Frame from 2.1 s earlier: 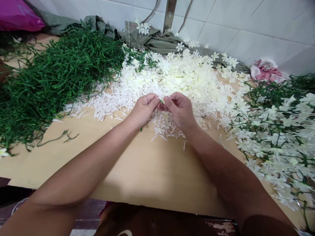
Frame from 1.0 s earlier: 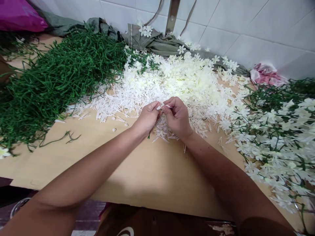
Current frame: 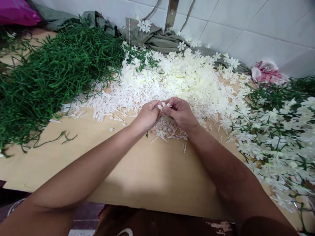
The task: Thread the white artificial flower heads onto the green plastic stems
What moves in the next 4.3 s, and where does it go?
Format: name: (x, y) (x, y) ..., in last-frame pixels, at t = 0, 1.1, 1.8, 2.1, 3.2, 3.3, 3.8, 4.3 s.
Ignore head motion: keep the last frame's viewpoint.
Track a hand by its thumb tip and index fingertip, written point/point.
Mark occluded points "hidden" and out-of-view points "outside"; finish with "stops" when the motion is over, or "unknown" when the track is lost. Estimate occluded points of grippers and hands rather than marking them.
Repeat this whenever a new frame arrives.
green plastic stem: (148, 133) (145, 129) (144, 131) (145, 131) (159, 105) (160, 107) (155, 108) (160, 113)
white artificial flower head: (163, 106) (165, 103) (166, 104) (165, 102) (164, 100) (165, 101) (174, 110) hidden
left hand: (165, 106)/(160, 113) (166, 100)/(160, 109) (163, 99)/(159, 110) (164, 100)/(160, 110) (155, 107)/(160, 103) (156, 108)/(161, 103) (158, 109)/(160, 107) (157, 107)/(159, 108)
right hand: (161, 109)/(169, 110) (166, 106)/(167, 102) (164, 107)/(168, 105) (166, 104)/(169, 105) (170, 106)/(165, 108) (170, 105)/(165, 106) (158, 112)/(166, 105) (165, 100)/(163, 110)

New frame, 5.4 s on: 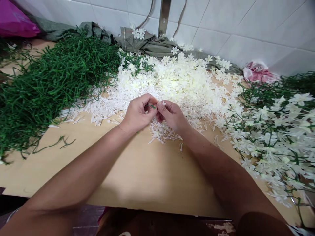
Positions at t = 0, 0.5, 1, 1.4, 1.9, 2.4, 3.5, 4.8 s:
green plastic stem: (151, 107) (153, 107) (146, 105) (145, 118) (146, 116) (146, 117) (144, 123) (144, 118)
left hand: (156, 108)/(157, 107) (155, 107)/(155, 106) (156, 105)/(154, 105) (154, 102)/(157, 109) (157, 107)/(153, 115) (159, 105)/(151, 114) (162, 107)/(151, 117) (155, 105)/(149, 114)
right hand: (156, 101)/(159, 114) (158, 98)/(156, 108) (158, 101)/(162, 111) (162, 99)/(168, 110) (159, 103)/(168, 112) (159, 106)/(169, 113) (154, 109)/(164, 115) (156, 107)/(159, 111)

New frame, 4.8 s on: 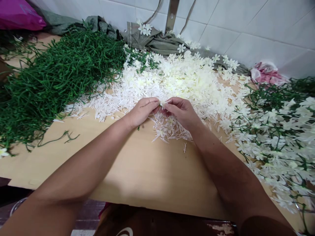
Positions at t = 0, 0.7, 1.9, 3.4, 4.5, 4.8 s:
green plastic stem: (148, 116) (148, 121) (148, 111) (158, 110) (160, 109) (160, 107)
left hand: (160, 103)/(153, 112) (165, 100)/(158, 107) (161, 108)/(161, 106) (159, 104)/(156, 111) stops
right hand: (162, 105)/(164, 109) (166, 103)/(169, 105) (162, 110)/(170, 115) (161, 110)/(163, 114) (163, 107)/(164, 110) (164, 108)/(166, 113)

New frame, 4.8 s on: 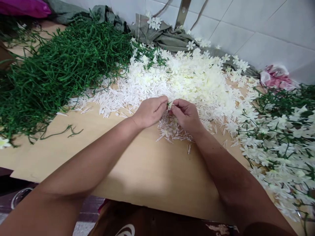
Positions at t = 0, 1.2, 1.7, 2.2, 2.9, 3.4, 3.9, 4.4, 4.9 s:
green plastic stem: (167, 106) (166, 111) (166, 112) (156, 123) (155, 84) (132, 68) (162, 98) (164, 95) (165, 97)
white artificial flower head: (170, 105) (169, 109) (170, 109) (171, 106) (184, 100) (118, 102) (155, 124) (160, 121) (159, 125)
small white plastic stamen: hidden hidden hidden hidden hidden hidden (201, 84) (187, 93) (177, 96)
left hand: (167, 103)/(161, 110) (168, 107)/(163, 114) (167, 108)/(161, 115) (169, 105)/(165, 112) (150, 60)/(158, 69) (143, 67)/(143, 77) (169, 101)/(167, 96) (169, 97)/(165, 99) (171, 99)/(164, 105)
right hand: (171, 107)/(173, 112) (167, 110)/(170, 115) (168, 112)/(170, 116) (170, 108)/(173, 113) (184, 103)/(190, 109) (156, 114)/(153, 115) (196, 88)/(199, 87) (181, 97)/(186, 95) (175, 98)/(177, 97)

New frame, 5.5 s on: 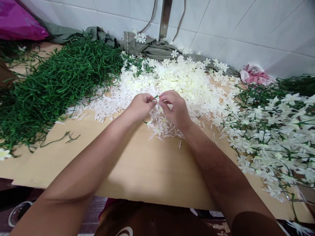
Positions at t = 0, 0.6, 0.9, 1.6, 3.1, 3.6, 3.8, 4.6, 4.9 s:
green plastic stem: (154, 99) (151, 98) (152, 97) (148, 94) (152, 97) (152, 96) (151, 100) (156, 101) (156, 103)
white artificial flower head: (150, 124) (145, 121) (147, 122) (140, 116) (148, 124) (146, 124) (142, 118) (140, 122) (140, 122)
small white plastic stamen: (159, 100) (161, 100) (160, 101) (159, 101) (160, 98) (162, 100) (166, 98) (163, 100) (162, 102)
left hand: (158, 103)/(155, 106) (160, 105)/(155, 103) (161, 104)/(156, 102) (160, 99)/(153, 98) (160, 101)/(155, 101) (161, 100)/(157, 101) (159, 94)/(157, 104) (161, 102)/(158, 110) (160, 102)/(156, 111)
right hand: (161, 102)/(160, 105) (160, 102)/(163, 103) (159, 103)/(163, 103) (156, 102)/(160, 106) (155, 101)/(161, 100) (160, 98)/(164, 104) (164, 96)/(167, 104) (161, 98)/(167, 106) (158, 100)/(166, 108)

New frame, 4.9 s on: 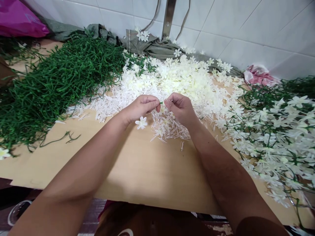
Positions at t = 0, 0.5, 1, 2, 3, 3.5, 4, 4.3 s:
green plastic stem: (158, 104) (157, 110) (160, 110) (160, 106) hidden hidden hidden hidden
white artificial flower head: (142, 123) (151, 125) (156, 127) (152, 127) hidden hidden hidden hidden
green plastic stem: hidden hidden hidden hidden hidden (139, 72) (162, 72) (172, 87)
left hand: (163, 103)/(158, 112) (167, 98)/(158, 109) (162, 102)/(157, 111) (163, 100)/(161, 108) (169, 103)/(169, 112) (161, 104)/(163, 109) (153, 87)/(159, 90) (167, 91)/(170, 91)

